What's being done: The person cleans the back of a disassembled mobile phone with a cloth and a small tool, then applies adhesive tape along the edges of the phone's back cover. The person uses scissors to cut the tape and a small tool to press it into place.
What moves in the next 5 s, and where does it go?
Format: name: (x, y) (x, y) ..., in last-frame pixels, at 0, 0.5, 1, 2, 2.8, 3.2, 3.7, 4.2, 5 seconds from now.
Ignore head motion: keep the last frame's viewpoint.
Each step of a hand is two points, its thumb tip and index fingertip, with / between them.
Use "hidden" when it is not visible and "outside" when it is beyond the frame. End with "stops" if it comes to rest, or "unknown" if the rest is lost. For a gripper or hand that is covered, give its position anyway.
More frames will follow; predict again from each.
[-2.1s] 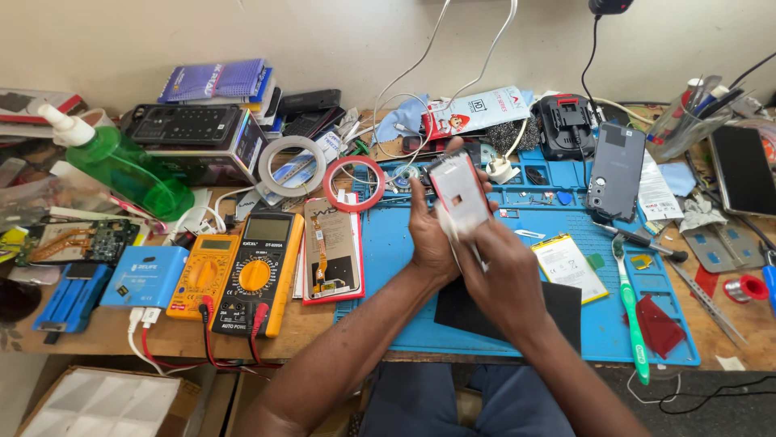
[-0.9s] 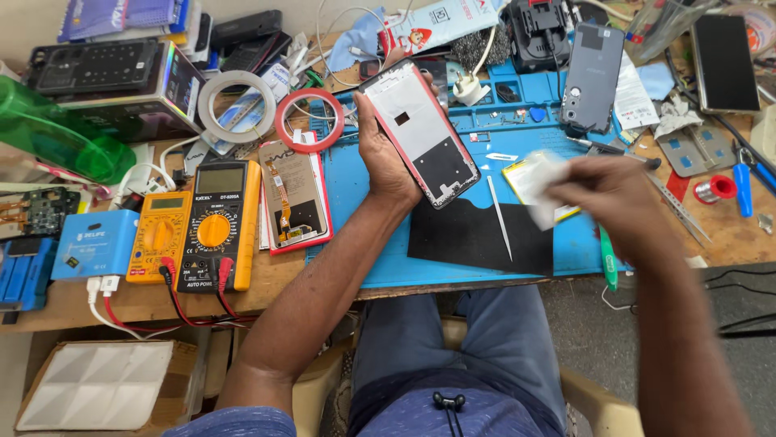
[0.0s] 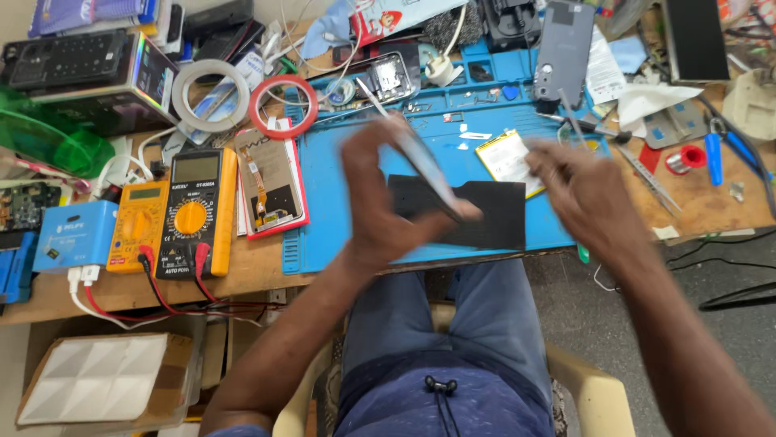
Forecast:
red-edged phone frame: (424, 168) (465, 163) (453, 207) (431, 197) (422, 193) stops
thin metal tweezers: (572, 121) hidden hidden hidden hidden hidden (527, 120) stops
white glue tube: (604, 68) (604, 68) (604, 68) (604, 68) (608, 62) (658, 20) (448, 110) (411, 110) (432, 125)
small white glue cap: hidden hidden hidden hidden hidden hidden (407, 175) (404, 169) (432, 172)
left hand: (473, 206)/(422, 136) (500, 231)/(537, 242) (291, 261)/(270, 219) (352, 248)/(344, 197) (377, 228)/(359, 180) (378, 221)/(371, 177) (451, 69)/(449, 61) (400, 75)/(405, 57) (430, 94)/(435, 78)
right hand: (534, 153)/(526, 137) (495, 167)/(469, 156) (464, 239)/(438, 170) (462, 249)/(468, 183) (605, 74)/(633, 67) (670, 28)/(690, 24) (478, 71)/(486, 64) (425, 77)/(426, 62) (446, 91)/(429, 75)

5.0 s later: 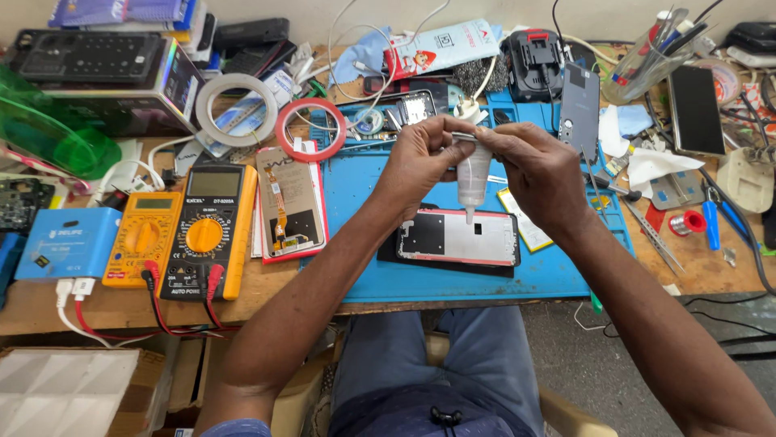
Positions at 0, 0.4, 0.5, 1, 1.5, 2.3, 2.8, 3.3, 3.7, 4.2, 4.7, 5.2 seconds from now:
white cleaning cloth: (657, 166) (657, 166) (657, 166) (657, 166) (657, 166) (657, 166) (657, 166) (657, 166) (657, 166) (657, 166) (671, 133) (635, 167)
white glue tube: (473, 172) (466, 157) (464, 160) (471, 148) (490, 134) (486, 143) (498, 149) (536, 185) (551, 206) outside (770, 291) (720, 263)
small white glue cap: (469, 216) (459, 200) (455, 198) (454, 165) (452, 131) (456, 124) (468, 132) (420, 147) (386, 157) (349, 168) stops
left hand: (474, 144)/(479, 131) (445, 116)/(477, 131) (453, 120)/(477, 135) (475, 130)/(486, 106) (450, 128)/(449, 111) (455, 123)/(451, 119) (459, 127)/(447, 123) (394, 207)/(390, 160) (428, 221)/(425, 191) (624, 128)/(627, 130) (667, 96)/(670, 97) (617, 162)/(633, 155)
right hand: (493, 144)/(481, 129) (490, 139)/(483, 123) (484, 146)/(479, 129) (481, 145)/(484, 114) (518, 136)/(522, 122) (522, 151)/(517, 125) (524, 160)/(522, 145) (553, 198)/(541, 183) (568, 220)/(551, 202) (749, 331)/(732, 299) (738, 315)/(722, 287) (700, 282)/(687, 259)

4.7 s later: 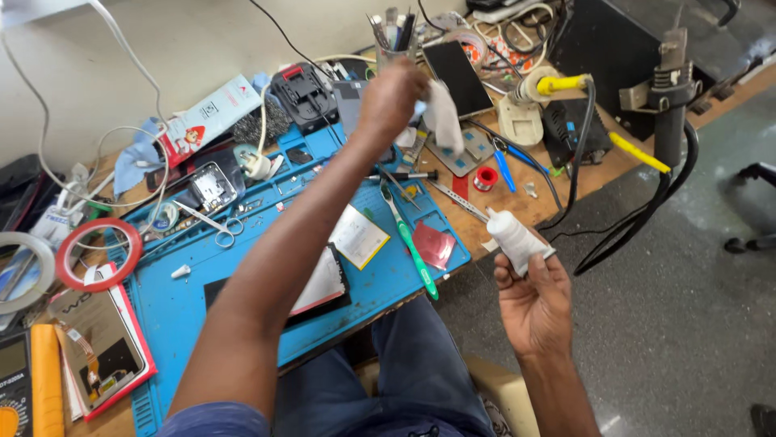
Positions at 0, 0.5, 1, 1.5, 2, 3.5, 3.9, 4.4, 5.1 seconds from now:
red-edged phone frame: (320, 280) (320, 280) (320, 280) (320, 280) (320, 280) (320, 280) (320, 280) (320, 280) (289, 294)
white cleaning cloth: (441, 117) (413, 165) (424, 207) (375, 263) (346, 285) (333, 307) (275, 329) (125, 290) (128, 286)
white glue tube: (518, 242) (480, 230) (459, 239) (413, 295) (384, 313) (379, 340) (364, 376) (398, 319) (350, 296)
left hand: (424, 88)/(427, 88) (398, 167)/(407, 156) (413, 224)/(418, 212) (353, 273)/(344, 274) (330, 292)/(308, 294) (319, 335)/(325, 321) (237, 335)/(264, 321) (73, 303)/(85, 262) (241, 366)/(186, 292)
right hand: (538, 256)/(525, 233) (500, 242)/(489, 223) (471, 254)/(466, 231) (426, 321)/(425, 274) (395, 336)/(389, 296) (392, 357)/(384, 319) (374, 380)/(367, 357) (406, 325)/(401, 306) (367, 305)/(358, 281)

